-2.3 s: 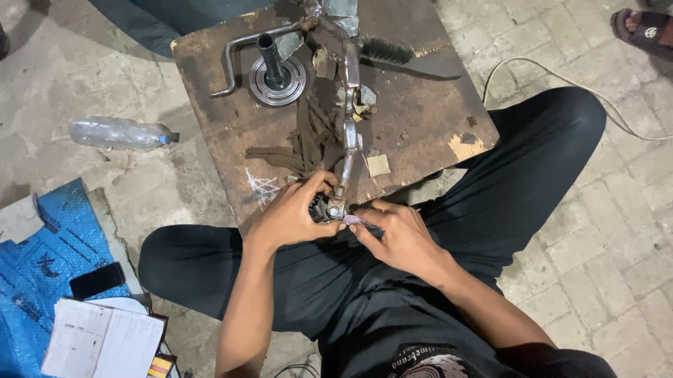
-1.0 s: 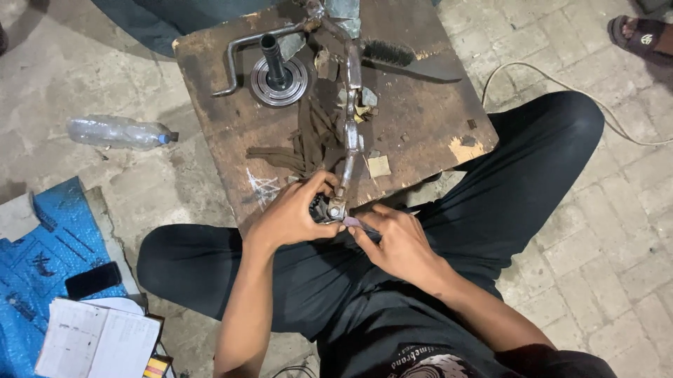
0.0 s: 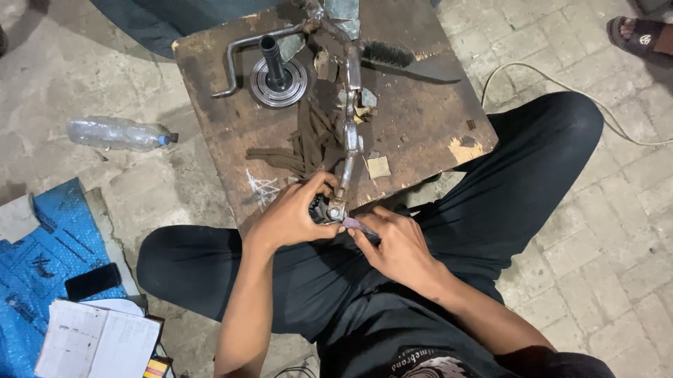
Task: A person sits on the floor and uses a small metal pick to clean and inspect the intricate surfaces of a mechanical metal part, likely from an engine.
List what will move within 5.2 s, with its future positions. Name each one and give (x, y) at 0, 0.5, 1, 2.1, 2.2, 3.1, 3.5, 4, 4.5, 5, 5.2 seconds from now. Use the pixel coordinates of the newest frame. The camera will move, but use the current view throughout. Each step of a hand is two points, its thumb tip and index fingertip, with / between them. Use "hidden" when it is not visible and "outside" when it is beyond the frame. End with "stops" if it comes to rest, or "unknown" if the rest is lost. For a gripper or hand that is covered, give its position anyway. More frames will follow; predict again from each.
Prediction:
small flat metal scraper blade: (361, 227) (360, 227) (361, 227) (361, 226) (361, 225) (359, 224) (355, 217) (354, 196) (354, 184) stops
right hand: (357, 233)/(357, 224) (355, 233)/(355, 224) (357, 233)/(356, 225) (355, 231)/(356, 224) (356, 229)/(356, 224) (356, 228)/(352, 228) (362, 217)/(357, 226) (361, 197)/(357, 208) (356, 188)/(357, 200) stops

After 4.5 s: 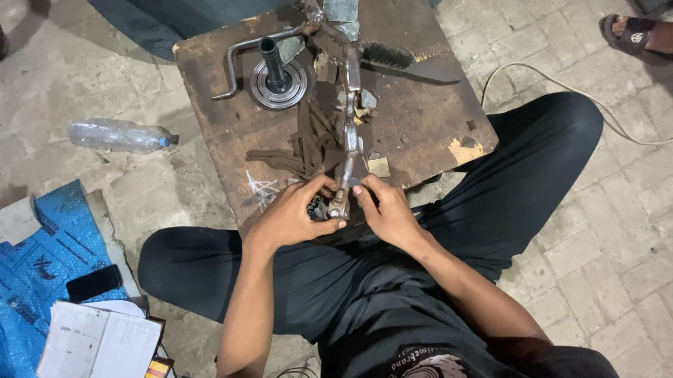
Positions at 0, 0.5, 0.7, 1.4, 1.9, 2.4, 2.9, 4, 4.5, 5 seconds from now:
small flat metal scraper blade: (355, 184) (355, 190) (354, 186) (355, 184) (361, 175) (356, 158) (354, 169) (362, 168) (362, 169) (362, 174)
left hand: (340, 224)/(339, 191) (340, 225)/(338, 191) (342, 225)/(338, 192) (341, 224)/(337, 192) (342, 225)/(338, 193) (341, 225)/(339, 193) (341, 224)/(338, 193) (338, 231)/(327, 217) (336, 230)/(324, 220) (335, 230)/(322, 221)
right hand: (357, 187)/(358, 200) (354, 194)/(355, 203) (355, 190)/(356, 200) (355, 189)/(356, 200) (362, 181)/(359, 197) (358, 161)/(359, 175) (356, 174)/(357, 184) (359, 177)/(355, 191) (357, 179)/(351, 194) (355, 186)/(351, 201)

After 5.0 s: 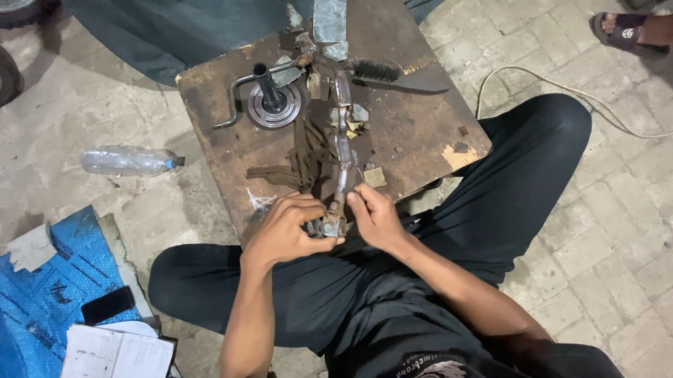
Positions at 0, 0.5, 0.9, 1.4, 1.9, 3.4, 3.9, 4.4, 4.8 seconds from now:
small flat metal scraper blade: (359, 182) (352, 195) (361, 181) (351, 201) (348, 214) (349, 233) (347, 234) (359, 243) (357, 245)
left hand: (335, 237)/(322, 229) (333, 237)/(319, 230) (338, 239)/(323, 230) (338, 240)/(328, 224) (335, 245)/(331, 220) (335, 246)/(331, 220) (334, 246)/(328, 224) (332, 246)/(330, 221) (336, 252)/(329, 222)
right hand: (352, 193)/(350, 208) (350, 199)/(350, 215) (353, 195)/(351, 210) (351, 202)/(353, 221) (351, 215)/(356, 230) (351, 237)/(346, 250) (348, 238)/(344, 251) (353, 244)/(352, 243) (352, 244)/(349, 247)

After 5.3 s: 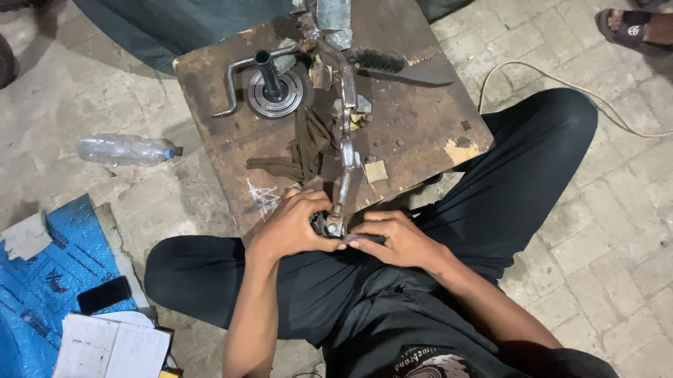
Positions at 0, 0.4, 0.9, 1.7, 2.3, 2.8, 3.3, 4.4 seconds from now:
metal footrest bar assembly with pedal lever: (347, 151) (347, 150) (345, 150) (343, 141) (349, 131) (353, 133) (351, 135) (362, 130)
small flat metal scraper blade: (361, 238) (359, 237) (360, 237) (362, 204) (364, 201) (367, 197) (360, 198) (364, 192)
left hand: (342, 246)/(333, 215) (341, 245)/(333, 217) (341, 242)/(331, 216) (338, 231)/(328, 204) (335, 222)/(318, 208) (335, 226)/(318, 219) (332, 227)/(320, 217) (349, 223)/(335, 201)
right hand: (353, 240)/(349, 240) (354, 240)/(351, 241) (353, 240)/(351, 239) (372, 207)/(366, 217) (379, 202)/(370, 221) (364, 204)/(366, 193) (364, 205)/(359, 188) (362, 200)/(360, 183)

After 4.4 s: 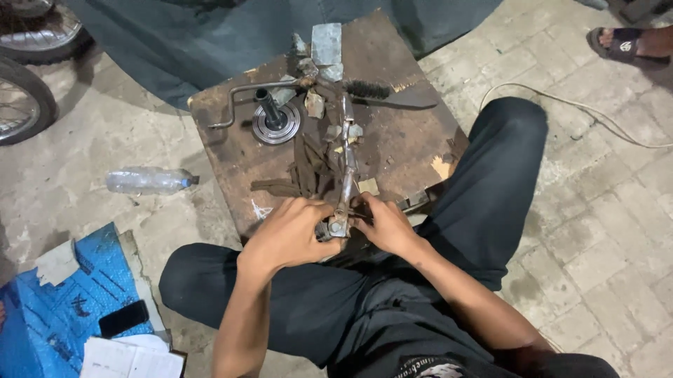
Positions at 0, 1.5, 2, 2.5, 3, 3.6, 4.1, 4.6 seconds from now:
metal footrest bar assembly with pedal lever: (349, 155) (341, 140) (362, 120) (347, 122) (348, 133) (335, 139) (331, 136) (314, 140)
small flat metal scraper blade: (359, 213) (353, 197) (378, 184) hidden hidden (356, 208) (331, 242) (311, 241)
left hand: (339, 239)/(328, 220) (310, 218)/(316, 188) (311, 208)/(289, 140) (347, 165)/(335, 128) (362, 178)/(375, 141) (293, 196)/(353, 205) (256, 182)/(309, 170) (239, 213)/(295, 203)
right hand: (356, 221)/(355, 205) (343, 198)/(356, 222) (366, 187)/(375, 208) (371, 205)/(385, 223) (367, 209)/(381, 237) (349, 213)/(364, 245) (330, 245)/(331, 240) (301, 247)/(305, 239)

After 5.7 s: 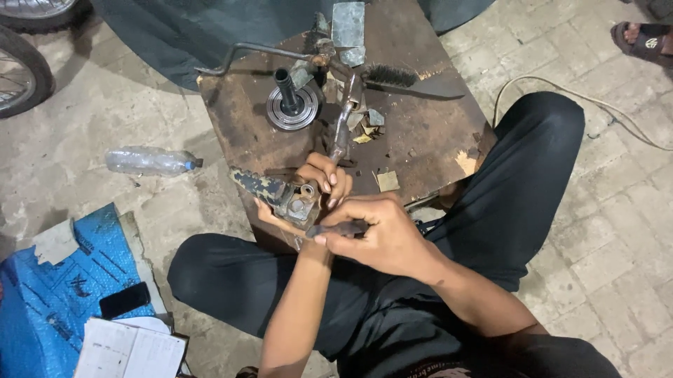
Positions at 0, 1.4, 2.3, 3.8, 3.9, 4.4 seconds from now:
small flat metal scraper blade: (334, 230) (323, 210) (318, 216) (330, 218) stops
left hand: (290, 216)/(320, 197) (246, 203)/(308, 194) (261, 224)/(311, 195) (286, 202)/(311, 199) (289, 204)/(316, 198) (295, 210)/(312, 199)
right hand: (328, 239)/(328, 235) (338, 212)/(331, 217) (327, 218)/(319, 222) (333, 220)/(323, 220) stops

